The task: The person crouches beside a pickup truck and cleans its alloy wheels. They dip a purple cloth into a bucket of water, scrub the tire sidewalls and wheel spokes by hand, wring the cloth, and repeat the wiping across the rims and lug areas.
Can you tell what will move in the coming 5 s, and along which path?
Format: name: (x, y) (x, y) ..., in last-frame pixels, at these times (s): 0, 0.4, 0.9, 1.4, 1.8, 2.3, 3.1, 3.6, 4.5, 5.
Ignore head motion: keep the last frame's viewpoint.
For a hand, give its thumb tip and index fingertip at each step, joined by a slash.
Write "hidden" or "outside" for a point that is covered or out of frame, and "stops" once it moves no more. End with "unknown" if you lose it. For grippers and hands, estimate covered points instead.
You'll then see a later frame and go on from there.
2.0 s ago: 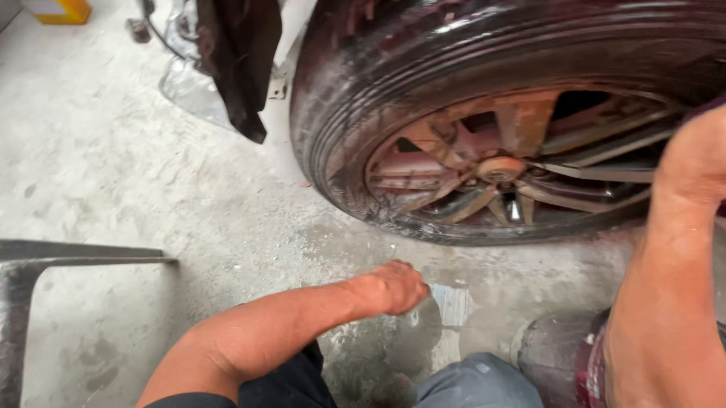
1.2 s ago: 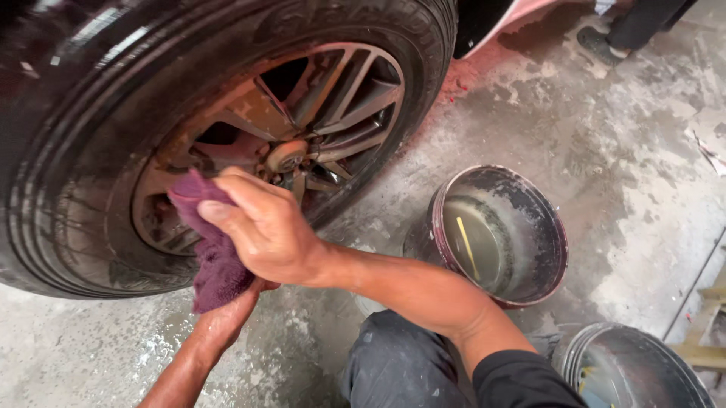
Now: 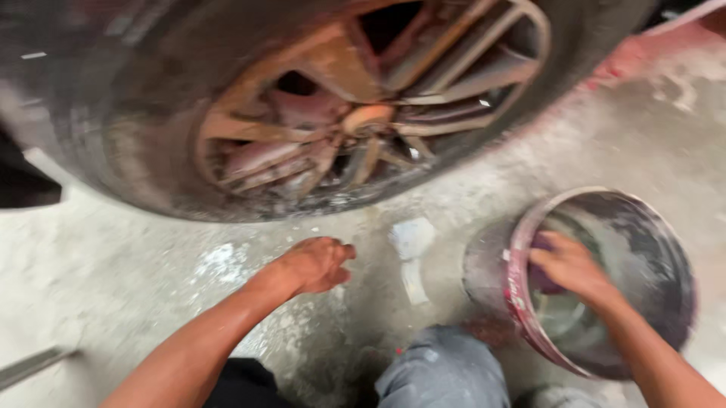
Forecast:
purple cloth: (542, 261) (556, 257) (575, 252) (290, 71) (174, 183) (104, 114) (260, 215) (361, 206) (397, 194) (424, 184)
left hand: (348, 277)/(351, 256) (324, 280)/(327, 260) (339, 277)/(334, 261) (331, 286)/(329, 263) (330, 316)/(340, 303) (350, 306)/(360, 295) (347, 331)/(354, 317) (315, 337)/(322, 321) (319, 315)/(320, 301) (305, 311)/(312, 288)
right hand: (529, 253)/(532, 240) (484, 295)/(487, 294) (535, 245)/(540, 235) (284, 111)/(315, 59) (184, 217)/(162, 208) (148, 115)/(78, 84) (263, 238)/(253, 229) (366, 223)/(359, 217) (408, 171)/(417, 171) (450, 163)/(459, 161)

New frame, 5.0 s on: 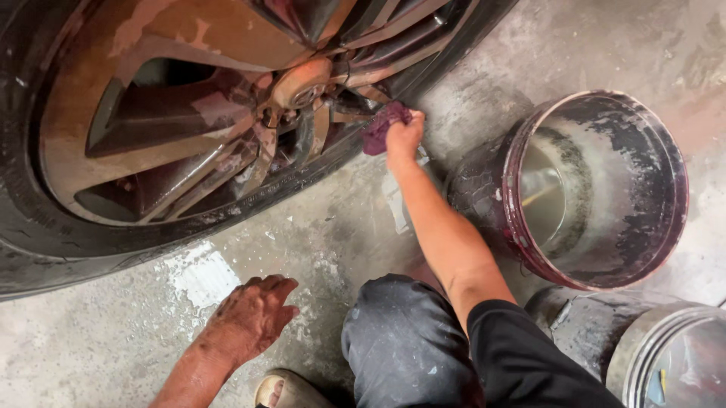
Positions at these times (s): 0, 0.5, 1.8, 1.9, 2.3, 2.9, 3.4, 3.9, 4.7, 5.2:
purple cloth: (382, 127) hidden outside outside outside outside outside outside (283, 176) (245, 207)
left hand: (295, 310)/(296, 282) (292, 316)/(292, 292) (294, 295)/(294, 273) (302, 294)/(302, 272) (322, 296)/(315, 276) (315, 300)/(317, 282) (323, 303)/(330, 283) (359, 314)/(369, 304) (336, 361)/(340, 336) (327, 359)/(326, 343)

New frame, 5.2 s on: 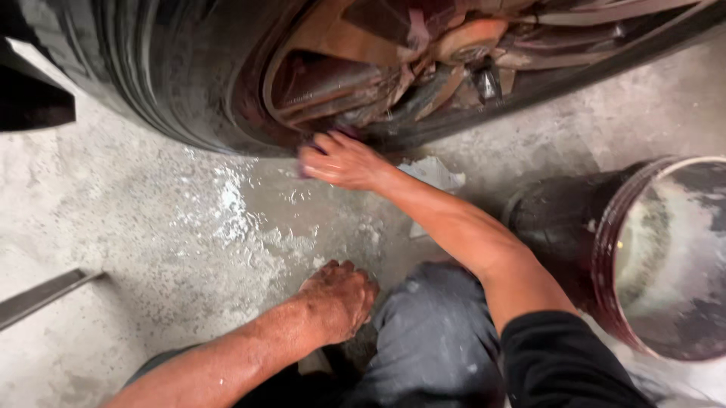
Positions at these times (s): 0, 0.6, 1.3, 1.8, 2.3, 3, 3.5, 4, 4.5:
purple cloth: (323, 147) (369, 161) (397, 149) (424, 134) (419, 131) (458, 149) (719, 233) (593, 267) (593, 267)
left hand: (363, 315)/(364, 301) (359, 293)/(357, 274) (364, 288)/(359, 270) (362, 287)/(356, 270) (361, 282)/(355, 266) (372, 267)/(368, 251) (415, 245)/(415, 233) (477, 244)/(472, 230) (438, 259)/(437, 244)
right hand: (325, 170)/(316, 161) (377, 150)/(383, 137) (399, 133)/(411, 127) (420, 127)/(430, 113) (419, 126)/(428, 112) (453, 136)/(464, 120) (713, 223)/(716, 212) (578, 233)/(577, 225) (530, 288)/(531, 287)

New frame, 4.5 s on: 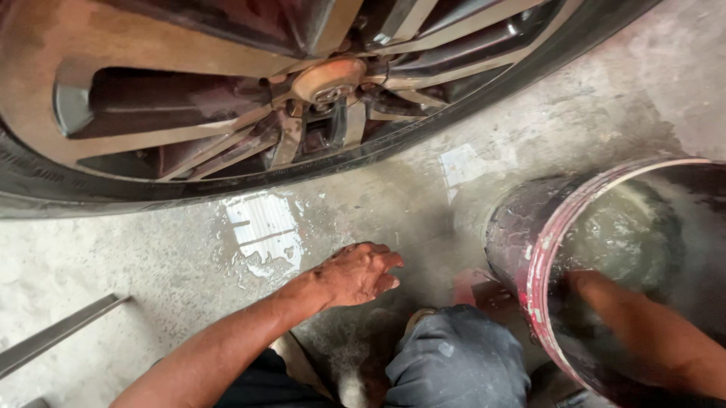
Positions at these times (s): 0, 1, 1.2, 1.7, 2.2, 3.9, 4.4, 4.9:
purple cloth: (559, 293) (559, 293) (559, 293) (559, 293) (563, 287) hidden outside outside
left hand: (393, 284)/(397, 266) (387, 280)/(394, 261) (385, 281)/(392, 262) (389, 280)/(398, 260) (404, 270)/(410, 250) unknown
right hand: (553, 295)/(555, 294) (509, 288)/(512, 279) (526, 285)/(530, 274) (521, 289)/(522, 276) (512, 292)/(518, 266) (452, 212)/(456, 205) (535, 269)/(540, 261) (533, 274)/(538, 267)

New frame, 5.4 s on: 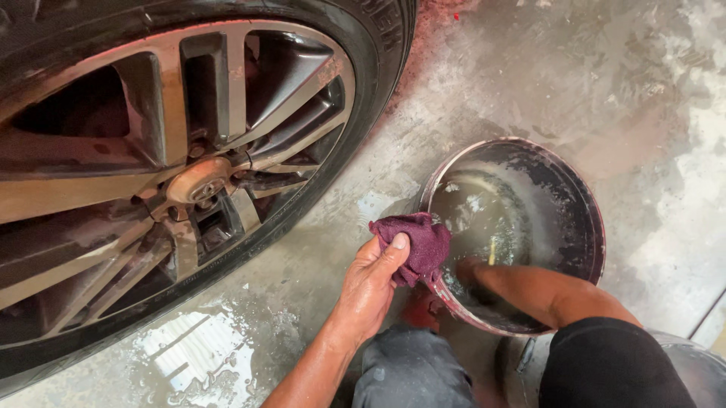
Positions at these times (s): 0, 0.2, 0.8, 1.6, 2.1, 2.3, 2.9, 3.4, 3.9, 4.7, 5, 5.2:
purple cloth: (414, 246) (411, 246) (412, 247) (475, 244) (393, 223) (313, 248) (274, 252) (300, 240) (254, 249) (233, 244) (221, 268) (143, 249)
left hand: (402, 239)/(421, 230) (398, 241)/(417, 232) (397, 243)/(416, 233) (457, 243)/(480, 236) (305, 211)/(331, 201) (282, 226)/(335, 204) (288, 226)/(302, 197) (289, 226)/(301, 214) (270, 227)/(299, 209) (197, 260)/(223, 241) (198, 260)/(231, 227) (153, 232)/(126, 203)
right hand: (453, 287)/(454, 280) (449, 283)/(449, 275) (437, 293)/(432, 283) (460, 217)/(444, 214) (445, 187)/(421, 168) (323, 246)/(315, 242) (284, 270)/(265, 216) (317, 202)/(294, 205) (269, 220)/(261, 211) (273, 206)/(282, 212) (244, 233)/(262, 244) (281, 196)/(277, 204)

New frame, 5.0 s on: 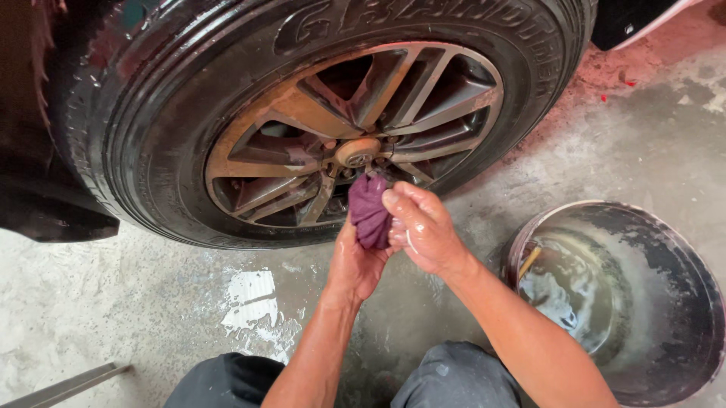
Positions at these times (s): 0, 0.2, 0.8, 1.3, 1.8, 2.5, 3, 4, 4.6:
purple cloth: (370, 210) (354, 165) (400, 100) (379, 141) (393, 193) (363, 120) (370, 129) (309, 132) (352, 109)
left hand: (351, 203)/(377, 191) (357, 161)/(344, 140) (387, 115)/(380, 74) (380, 160)/(381, 125) (366, 185)/(376, 172) (356, 150)/(359, 126) (380, 164)/(378, 137) (321, 167)/(316, 134) (356, 153)/(352, 128)
right hand: (393, 192)/(402, 205) (427, 178)/(421, 183) (451, 195)/(442, 200) (422, 206)/(415, 213) (416, 177)/(416, 190) (376, 83)/(375, 59) (377, 111)/(380, 79) (317, 106)/(324, 104) (361, 61)/(367, 71)

